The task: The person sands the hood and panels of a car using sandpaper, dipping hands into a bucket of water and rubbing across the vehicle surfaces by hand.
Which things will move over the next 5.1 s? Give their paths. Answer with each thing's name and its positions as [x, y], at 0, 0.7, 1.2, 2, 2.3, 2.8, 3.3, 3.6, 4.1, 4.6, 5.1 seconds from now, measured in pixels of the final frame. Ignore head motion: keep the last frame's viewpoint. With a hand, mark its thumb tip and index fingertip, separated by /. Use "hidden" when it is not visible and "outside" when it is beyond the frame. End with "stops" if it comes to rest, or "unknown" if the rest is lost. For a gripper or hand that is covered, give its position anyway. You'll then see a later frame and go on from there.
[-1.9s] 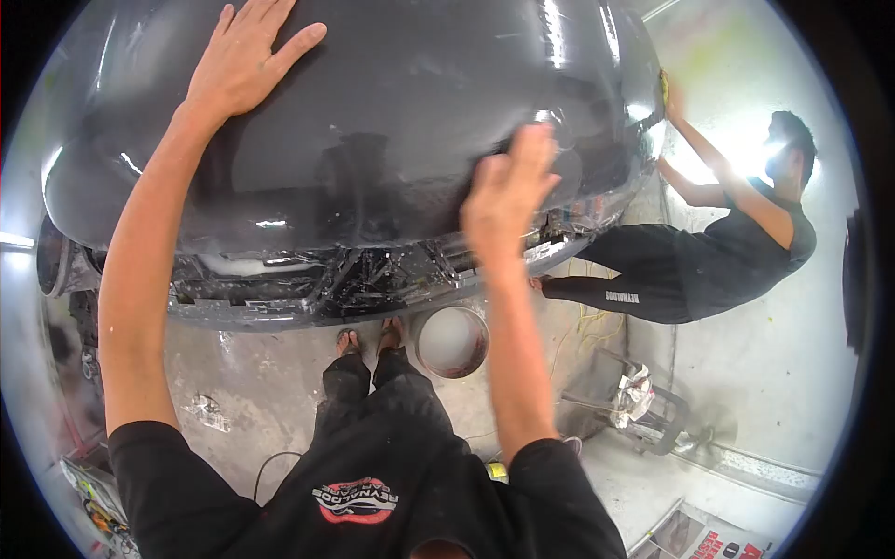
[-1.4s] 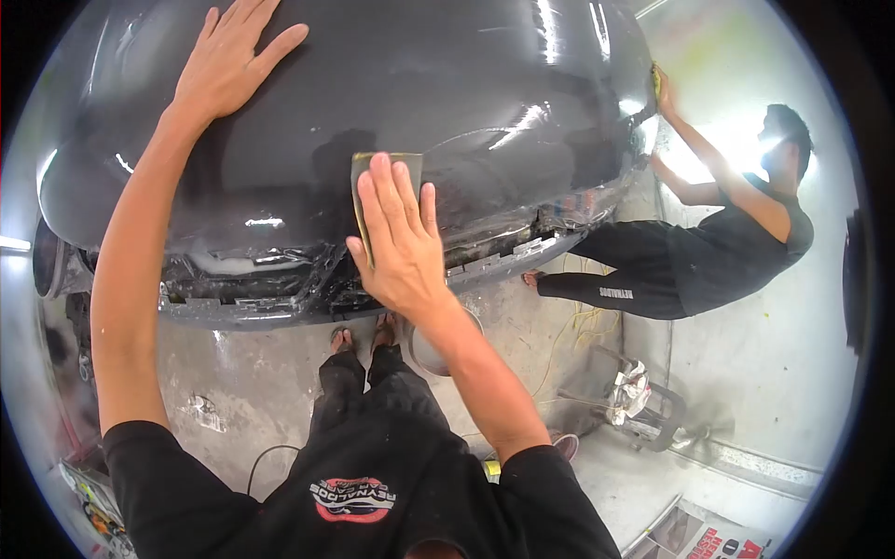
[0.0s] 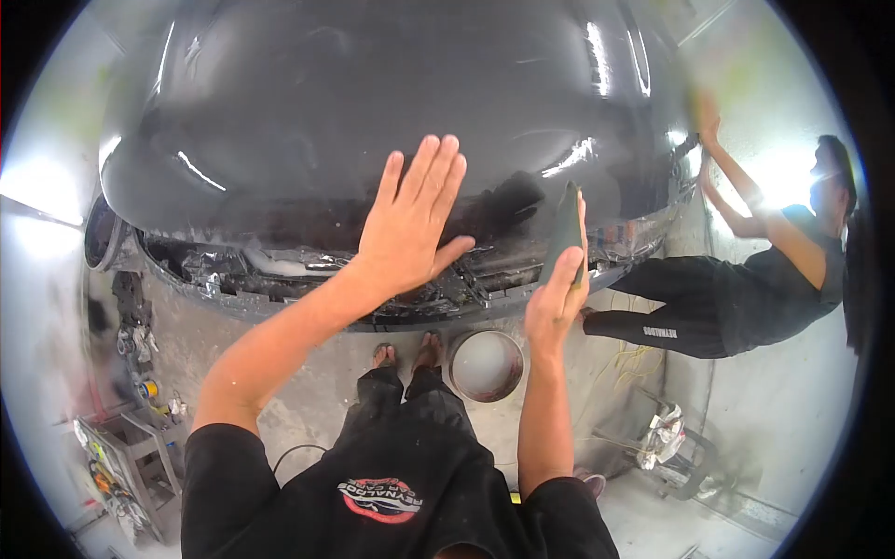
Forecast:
gray sandpaper with yellow backing: [566, 235] [559, 161] [605, 136] [637, 76] [607, 263] [469, 543] [568, 520] [676, 464] [718, 374] [754, 296] [751, 192]
left hand: [468, 242]/[459, 159] [223, 154]/[194, 112] [268, 136]/[228, 81] [305, 94]/[270, 37] [289, 101]/[262, 51] [400, 277]/[375, 228] [560, 396]/[554, 379] [515, 403]/[498, 403] [601, 359]/[595, 368] [647, 361]/[643, 369] [698, 330]/[692, 330]
right hand: [572, 245]/[583, 202] [529, 169]/[561, 134] [578, 144]/[608, 118] [622, 72]/[639, 61] [590, 282]/[613, 261] [456, 543]/[455, 543] [575, 521]/[569, 516] [685, 468]/[680, 457] [726, 372]/[718, 369] [759, 293]/[755, 287] [753, 193]/[746, 188]

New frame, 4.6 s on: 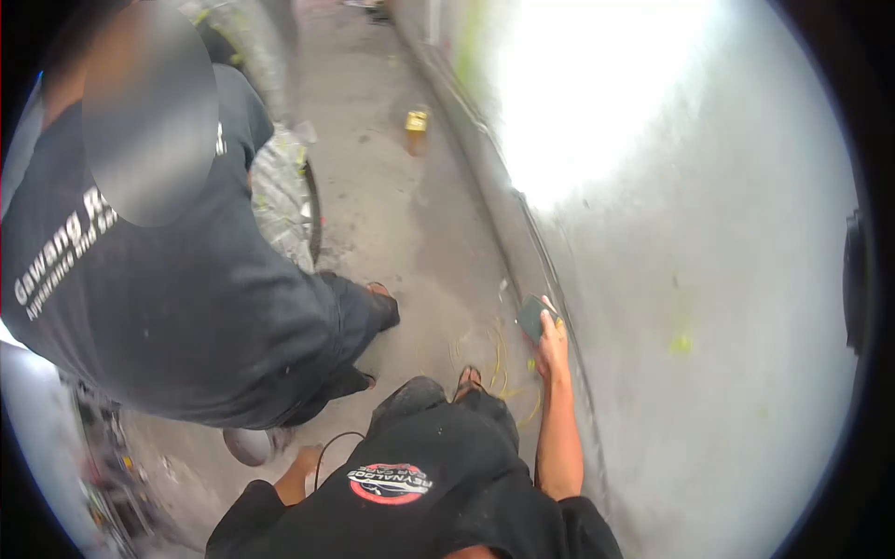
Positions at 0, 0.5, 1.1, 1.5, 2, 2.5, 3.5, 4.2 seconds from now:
gray sandpaper with yellow backing: [536, 320] [443, 126] [419, 86] [379, 60] hidden hidden hidden hidden
left hand: [324, 446]/[323, 455] [414, 404]/[415, 402] [356, 218]/[357, 227] [257, 166]/[250, 189] [231, 170]/[231, 193] [211, 164]/[228, 195] [238, 78]/[239, 96] [236, 115]/[209, 103]
right hand: [544, 310]/[541, 296] [441, 124]/[433, 126] [418, 73]/[416, 82] [373, 50]/[378, 58] [386, 78]/[391, 78] [363, 68]/[370, 68] [340, 62]/[345, 62] [341, 66]/[341, 66]

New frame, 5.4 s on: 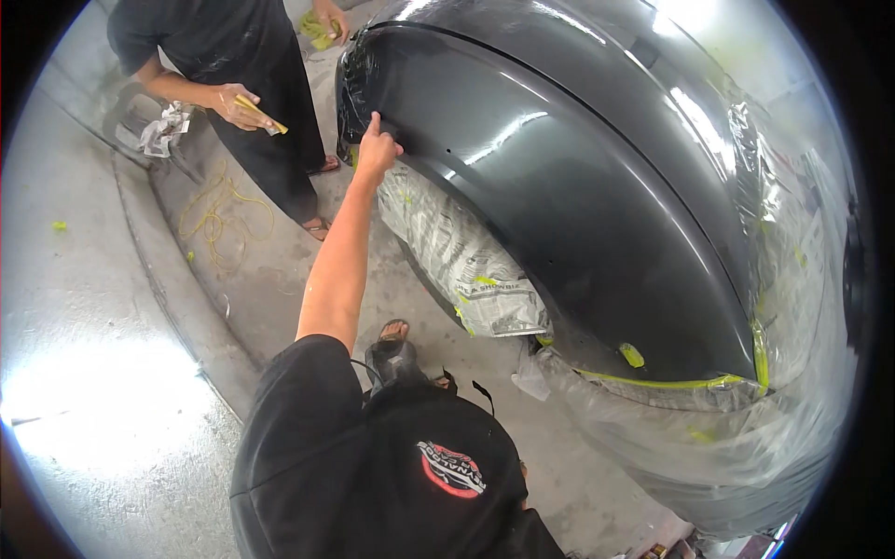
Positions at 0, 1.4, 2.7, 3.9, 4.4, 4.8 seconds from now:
gray sandpaper with yellow backing: hidden hidden [616, 404] [740, 268] [738, 239] [737, 199]
left hand: [384, 138]/[370, 115] [553, 399]/[582, 368] [517, 279]/[501, 242] [654, 105]/[646, 63] [601, 43]/[586, 13] [603, 44]/[588, 14]
right hand: [516, 462]/[508, 461] [513, 482]/[506, 480] [625, 405]/[626, 395] [729, 280]/[747, 255] [729, 256]/[742, 234] [733, 204]/[739, 196]

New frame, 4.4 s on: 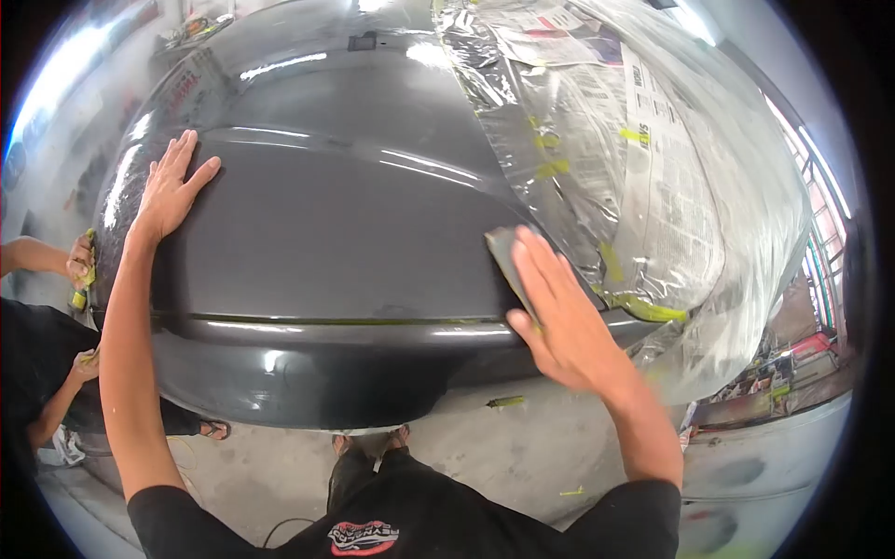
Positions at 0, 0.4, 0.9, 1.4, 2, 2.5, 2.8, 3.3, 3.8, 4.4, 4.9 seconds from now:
gray sandpaper with yellow backing: [517, 268] [487, 197] [468, 187] [430, 177] [474, 193] [499, 198] [416, 176] [481, 192] [484, 179] [491, 177] [455, 129]
left hand: [212, 165]/[189, 134] [213, 165]/[190, 134] [213, 165]/[190, 134] [214, 163]/[188, 133] [191, 164]/[190, 134] [193, 163]/[192, 133] unknown
right hand: [513, 313]/[521, 249] [481, 220]/[492, 182] [468, 219]/[472, 181] [417, 201]/[421, 160] [469, 224]/[475, 177] [489, 236]/[500, 190] [404, 204]/[420, 163] [457, 220]/[472, 179] [468, 212]/[493, 173] [475, 202]/[498, 171] [433, 141]/[462, 120]

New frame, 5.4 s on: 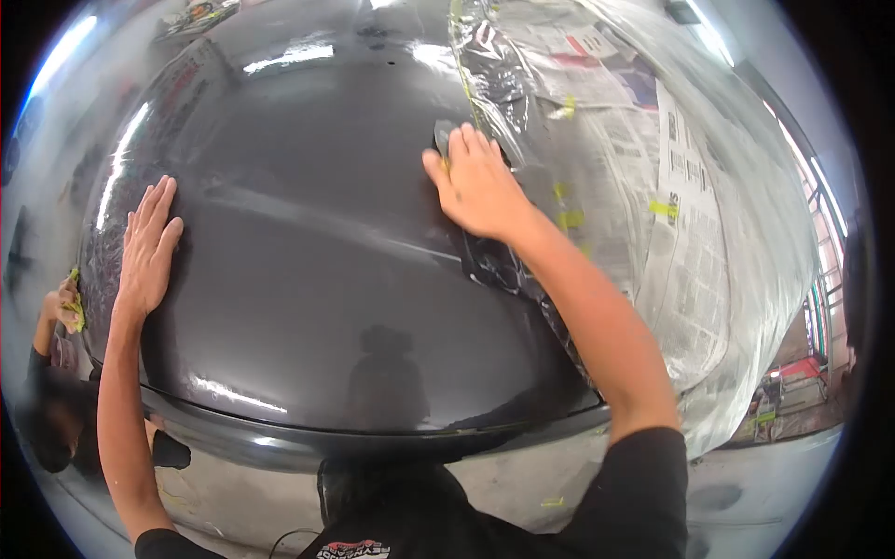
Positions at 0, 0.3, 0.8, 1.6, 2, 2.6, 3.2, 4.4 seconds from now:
gray sandpaper with yellow backing: [449, 145] [445, 146] [436, 123] [404, 73] [396, 102] [415, 70] [382, 88] [360, 103]
right hand: [426, 160]/[457, 142] [428, 168]/[456, 137] [418, 141]/[444, 113] [397, 82]/[410, 63] [395, 118]/[398, 88] [408, 72]/[419, 63] [380, 98]/[381, 76] [372, 117]/[355, 92]

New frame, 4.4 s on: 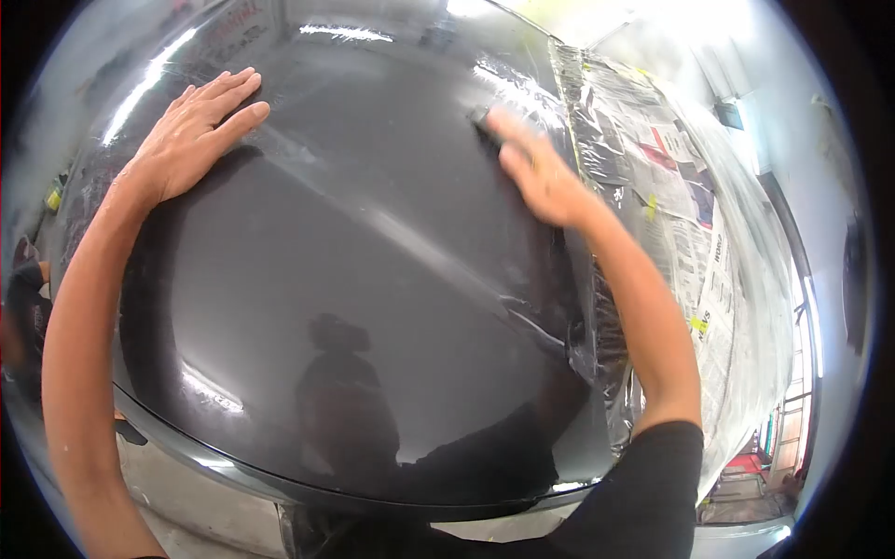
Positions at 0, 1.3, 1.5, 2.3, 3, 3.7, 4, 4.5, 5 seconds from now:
gray sandpaper with yellow backing: [495, 133] [450, 131] [501, 89] [530, 103] [536, 99] [543, 104] [489, 132] [410, 58] [333, 66]
right hand: [505, 155]/[491, 118] [463, 161]/[458, 118] [489, 95]/[496, 80] [523, 101]/[526, 107] [527, 101]/[527, 106] [532, 96]/[544, 95] [481, 158]/[488, 117] [489, 12]/[440, 3] [269, 95]/[282, 46]

